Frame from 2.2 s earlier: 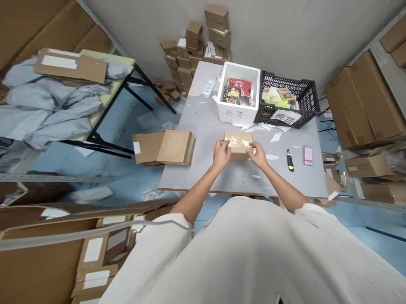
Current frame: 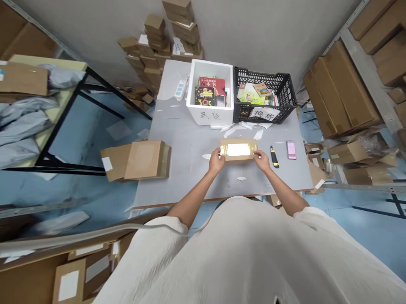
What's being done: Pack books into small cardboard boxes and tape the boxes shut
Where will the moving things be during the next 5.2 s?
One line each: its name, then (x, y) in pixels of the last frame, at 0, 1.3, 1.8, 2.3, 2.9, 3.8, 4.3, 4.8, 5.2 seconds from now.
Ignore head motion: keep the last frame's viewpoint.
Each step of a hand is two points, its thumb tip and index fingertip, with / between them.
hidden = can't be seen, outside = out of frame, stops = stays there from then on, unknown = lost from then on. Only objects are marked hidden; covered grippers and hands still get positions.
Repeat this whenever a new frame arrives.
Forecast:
black and yellow utility knife: (274, 157) (271, 154) (277, 150) (244, 147) (243, 149) (241, 147) (240, 147) (243, 148) (244, 147)
left hand: (223, 156)/(222, 148) (239, 163)/(239, 153) (237, 164)/(239, 153) (238, 166)/(242, 155) (239, 167)/(243, 155) (239, 167)/(243, 155) (238, 167)/(243, 155) (236, 164)/(241, 157) (236, 164)/(241, 158)
right hand: (255, 156)/(253, 153) (270, 162)/(270, 158) (274, 148)/(274, 150) (247, 150)/(245, 147) (243, 150)/(242, 149) (242, 149)/(241, 149) (242, 148)/(241, 148) (246, 149)/(245, 149) (246, 149)/(244, 148)

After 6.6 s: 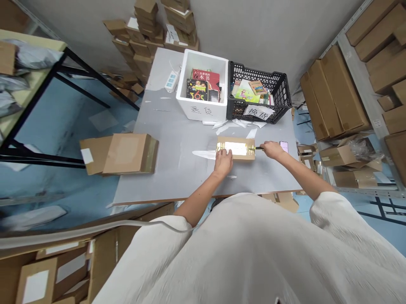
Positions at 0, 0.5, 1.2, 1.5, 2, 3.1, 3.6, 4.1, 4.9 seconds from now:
black and yellow utility knife: (259, 148) (268, 149) (266, 150) (263, 150) (260, 150) (263, 159) (263, 162) (267, 155) (261, 156)
left hand: (231, 159)/(232, 150) (229, 157)/(230, 152) (237, 159)/(239, 151) (237, 160)/(241, 151) (237, 160)/(240, 151) (237, 160)/(241, 151) (237, 160)/(241, 150) (240, 149)/(242, 143) (241, 151)/(246, 140)
right hand: (263, 149)/(261, 150) (271, 151)/(269, 151) (268, 152)/(266, 152) (265, 152)/(263, 152) (262, 152)/(262, 155) (259, 158)/(263, 161) (261, 162)/(263, 164) (267, 154)/(265, 156) (260, 157)/(258, 152)

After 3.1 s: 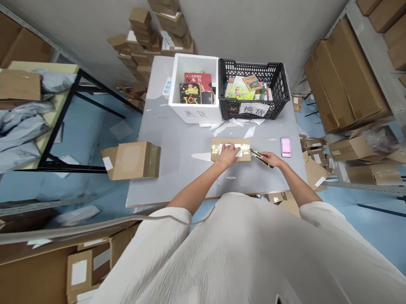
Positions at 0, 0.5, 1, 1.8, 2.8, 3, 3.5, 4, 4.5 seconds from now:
small taped cardboard box: (231, 150) (231, 150) (231, 150) (232, 150) (231, 150) (231, 150) (238, 150) (240, 151) (233, 150)
black and yellow utility knife: (261, 158) (261, 162) (265, 154) (259, 155) (253, 142) (241, 140) (248, 149) (255, 150) (256, 150)
left hand: (235, 161)/(239, 151) (235, 160)/(238, 150) (236, 150)/(239, 142) (237, 152)/(243, 139) (235, 158)/(235, 148) (232, 160)/(232, 153) (229, 153)/(230, 149) (246, 157)/(242, 145) (235, 163)/(243, 148)
right hand: (257, 158)/(261, 161) (258, 161)/(261, 163) (264, 153)/(264, 155) (258, 157)/(256, 151) (252, 147)/(252, 142) (242, 144)/(242, 140) (248, 154)/(249, 150) (253, 154)/(254, 151) (253, 151)/(253, 150)

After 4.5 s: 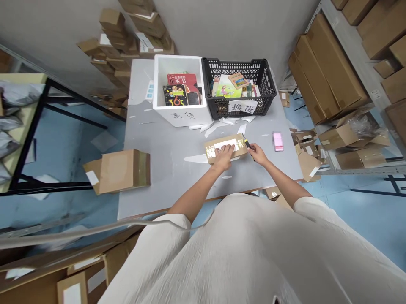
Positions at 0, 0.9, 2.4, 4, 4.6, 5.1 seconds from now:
small taped cardboard box: (226, 149) (221, 152) (221, 151) (222, 153) (229, 163) (227, 152)
black and yellow utility knife: (249, 146) (255, 148) (252, 154) (249, 147) (248, 145) (250, 151)
left hand: (229, 162)/(236, 146) (234, 163)/(236, 152) (230, 152)/(234, 141) (221, 164)/(213, 149) (218, 159)/(211, 151) (219, 168)/(208, 150)
right hand: (246, 148)/(247, 147) (255, 150)/(254, 150) (253, 156)/(251, 153) (248, 153)/(249, 149) (246, 149)/(248, 146) (247, 153)/(249, 150)

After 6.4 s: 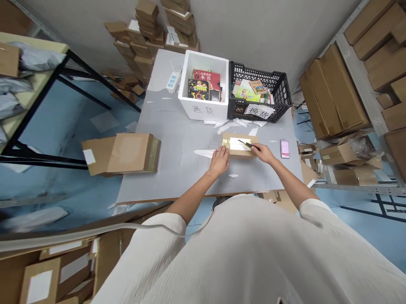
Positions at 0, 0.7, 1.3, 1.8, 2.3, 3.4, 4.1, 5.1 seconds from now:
black and yellow utility knife: (249, 145) (238, 143) (238, 143) (242, 143) (252, 144) (273, 147) (269, 149) (264, 148)
left hand: (228, 161)/(230, 148) (228, 159)/(231, 147) (229, 157)/(230, 148) (227, 157)/(230, 148) (227, 154)/(229, 148) (229, 153)/(228, 146) (244, 158)/(246, 146) (243, 158)/(246, 148)
right hand: (250, 147)/(248, 146) (235, 144)/(236, 145) (237, 144)/(237, 145) (242, 144)/(242, 145) (253, 145)/(254, 149) (275, 147)/(274, 150) (271, 151)/(270, 152) (266, 150)/(265, 153)

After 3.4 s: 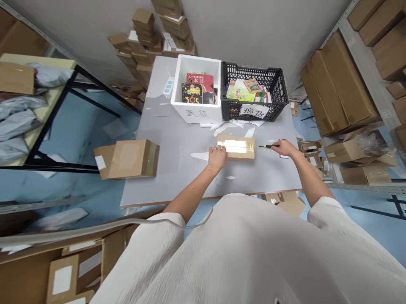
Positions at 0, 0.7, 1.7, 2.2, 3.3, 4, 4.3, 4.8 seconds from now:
black and yellow utility knife: (270, 147) (266, 149) (261, 149) (268, 157) (261, 154) (275, 146) (266, 148) (244, 141)
left hand: (224, 156)/(224, 147) (241, 159)/(243, 147) (240, 159)/(242, 149) (241, 159)/(243, 147) (242, 148)/(245, 138) (242, 149)/(244, 139) (243, 153)/(243, 141) (235, 158)/(234, 151)
right hand: (272, 148)/(271, 150) (268, 152)/(267, 152) (263, 151)/(263, 153) (264, 156)/(268, 159) (260, 156)/(259, 152) (274, 149)/(274, 144) (265, 151)/(265, 147) (245, 144)/(244, 140)

